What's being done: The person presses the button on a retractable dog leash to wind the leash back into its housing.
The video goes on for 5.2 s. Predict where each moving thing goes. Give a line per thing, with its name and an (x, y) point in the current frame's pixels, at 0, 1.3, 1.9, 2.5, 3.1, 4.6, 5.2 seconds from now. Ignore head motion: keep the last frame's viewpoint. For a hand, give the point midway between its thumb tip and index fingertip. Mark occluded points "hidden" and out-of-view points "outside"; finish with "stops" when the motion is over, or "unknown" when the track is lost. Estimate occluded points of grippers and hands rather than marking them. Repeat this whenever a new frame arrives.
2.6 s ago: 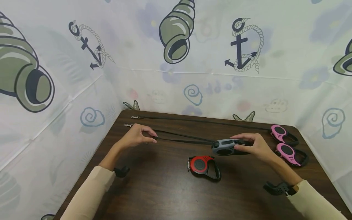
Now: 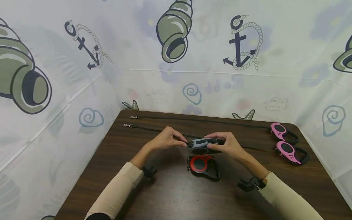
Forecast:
gray retractable dog leash: (205, 146) (187, 147) (172, 149) (165, 152) (164, 154) (166, 157) (166, 157)
left hand: (182, 145) (167, 144) (153, 145) (146, 148) (145, 149) (147, 151) (145, 148)
right hand: (202, 142) (187, 138) (173, 140) (166, 144) (165, 146) (167, 150) (179, 144)

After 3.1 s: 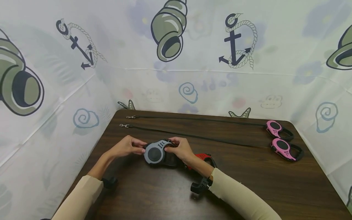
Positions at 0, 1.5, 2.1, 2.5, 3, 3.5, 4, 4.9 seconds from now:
left hand: (142, 149) (143, 151) (141, 148) (139, 139) (136, 135) (132, 130) (129, 127) (129, 127)
right hand: (161, 145) (164, 149) (175, 144) (187, 144) (207, 145) (227, 144) (247, 146) (275, 149)

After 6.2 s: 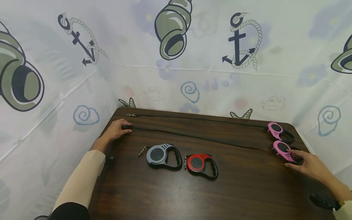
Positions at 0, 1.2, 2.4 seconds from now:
right hand: (281, 159) (281, 156) (285, 150)

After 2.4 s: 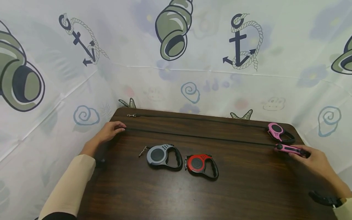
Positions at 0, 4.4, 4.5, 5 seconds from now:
right hand: (285, 150) (293, 143) (291, 143) (282, 145)

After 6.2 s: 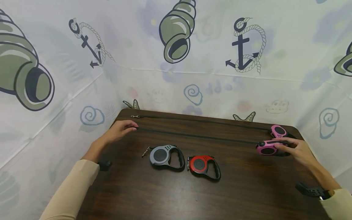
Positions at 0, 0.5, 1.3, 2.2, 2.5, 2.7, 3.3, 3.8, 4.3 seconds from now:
pink retractable dog leash: (272, 148) (266, 144) (261, 151) (249, 145) (245, 144) (243, 144) (232, 144) (224, 144) (217, 144)
left hand: (132, 128) (135, 126) (137, 135) (147, 134) (149, 134) (151, 134) (156, 136) (160, 137) (165, 137)
right hand: (271, 143) (264, 140) (257, 144) (245, 140) (241, 139) (239, 139) (229, 139) (221, 138) (213, 139)

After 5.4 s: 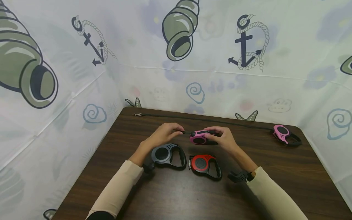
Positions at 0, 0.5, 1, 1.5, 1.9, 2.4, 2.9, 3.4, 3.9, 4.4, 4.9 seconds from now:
pink retractable dog leash: (203, 137) (202, 137) (202, 138) (203, 138) (204, 140) (204, 142) (204, 142) (204, 143) stops
left hand: (178, 133) (181, 134) (182, 134) (185, 135) (185, 137) (185, 138) (184, 138) (185, 139) (184, 141) (180, 136) (167, 128)
right hand: (200, 133) (198, 133) (198, 133) (200, 134) (200, 134) (201, 135) (201, 136) (202, 137) (202, 140) (210, 136) (226, 138)

